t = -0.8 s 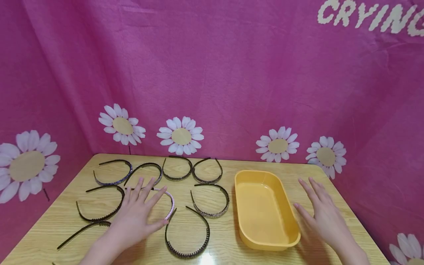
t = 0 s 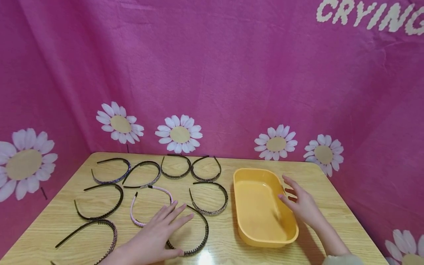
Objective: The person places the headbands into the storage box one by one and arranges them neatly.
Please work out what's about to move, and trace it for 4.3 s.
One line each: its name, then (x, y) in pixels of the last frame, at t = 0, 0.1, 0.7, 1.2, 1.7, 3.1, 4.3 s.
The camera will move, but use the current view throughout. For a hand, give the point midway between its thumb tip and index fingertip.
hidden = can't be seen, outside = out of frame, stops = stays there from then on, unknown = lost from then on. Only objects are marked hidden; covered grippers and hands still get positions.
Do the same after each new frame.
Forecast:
black toothed headband: (192, 252) (192, 252) (192, 252) (192, 252) (193, 250) (198, 224) (223, 201)
left hand: (192, 229) (191, 232) (189, 240) (186, 245) (186, 245) (186, 218) (211, 198)
right hand: (280, 184) (279, 184) (281, 189) (282, 192) stops

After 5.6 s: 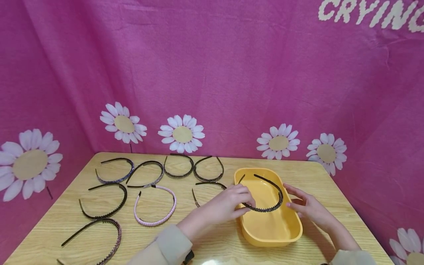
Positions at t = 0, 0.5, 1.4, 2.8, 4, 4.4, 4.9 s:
black toothed headband: (267, 210) (270, 215) (269, 219) (267, 223) stops
left hand: (253, 205) (255, 208) (256, 211) (260, 204) (225, 193) (217, 194) (214, 198)

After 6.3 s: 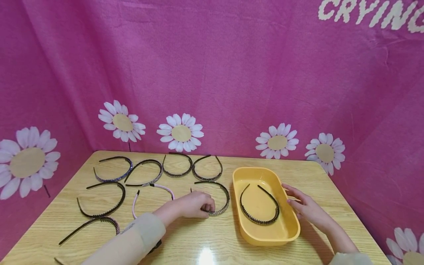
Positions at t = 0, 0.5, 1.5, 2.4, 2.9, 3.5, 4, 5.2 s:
rhinestone headband: (216, 213) (218, 212) (217, 203) (221, 192) (232, 189) (245, 188) (257, 194) (269, 213)
left hand: (213, 211) (213, 210) (211, 199) (212, 189) (218, 185) (230, 183) (241, 190) (252, 201)

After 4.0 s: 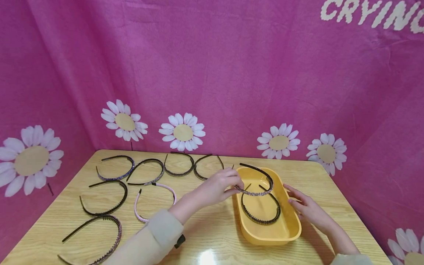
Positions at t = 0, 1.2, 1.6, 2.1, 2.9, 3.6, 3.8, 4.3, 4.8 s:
rhinestone headband: (258, 194) (270, 213) (269, 215) (267, 219) stops
left hand: (243, 189) (253, 201) (253, 204) (251, 207) (250, 207) (259, 202) (255, 195) (241, 182) (214, 179)

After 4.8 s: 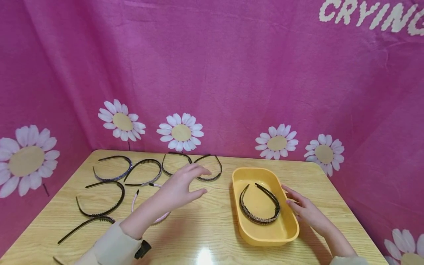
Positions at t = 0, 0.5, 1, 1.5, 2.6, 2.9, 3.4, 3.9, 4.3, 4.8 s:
pink headband: (162, 219) (162, 219) (162, 219) (165, 217) (169, 213) (172, 209) (175, 196) (181, 189) (188, 181) (201, 172)
left hand: (212, 180) (187, 191) (175, 200) (171, 210) (175, 210) (176, 206) (172, 197) (176, 191) (181, 184) (193, 176)

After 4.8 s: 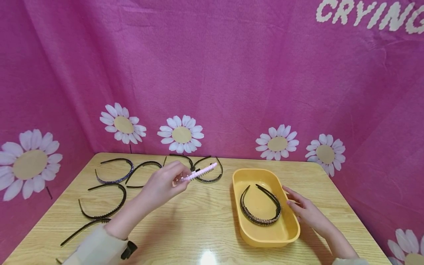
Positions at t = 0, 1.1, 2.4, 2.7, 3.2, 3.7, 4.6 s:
pink headband: (200, 173) (252, 180) (272, 208) (272, 212) (271, 215) (270, 217) (268, 218)
left hand: (193, 177) (241, 181) (263, 205) (263, 209) (262, 212) (262, 215) (262, 207)

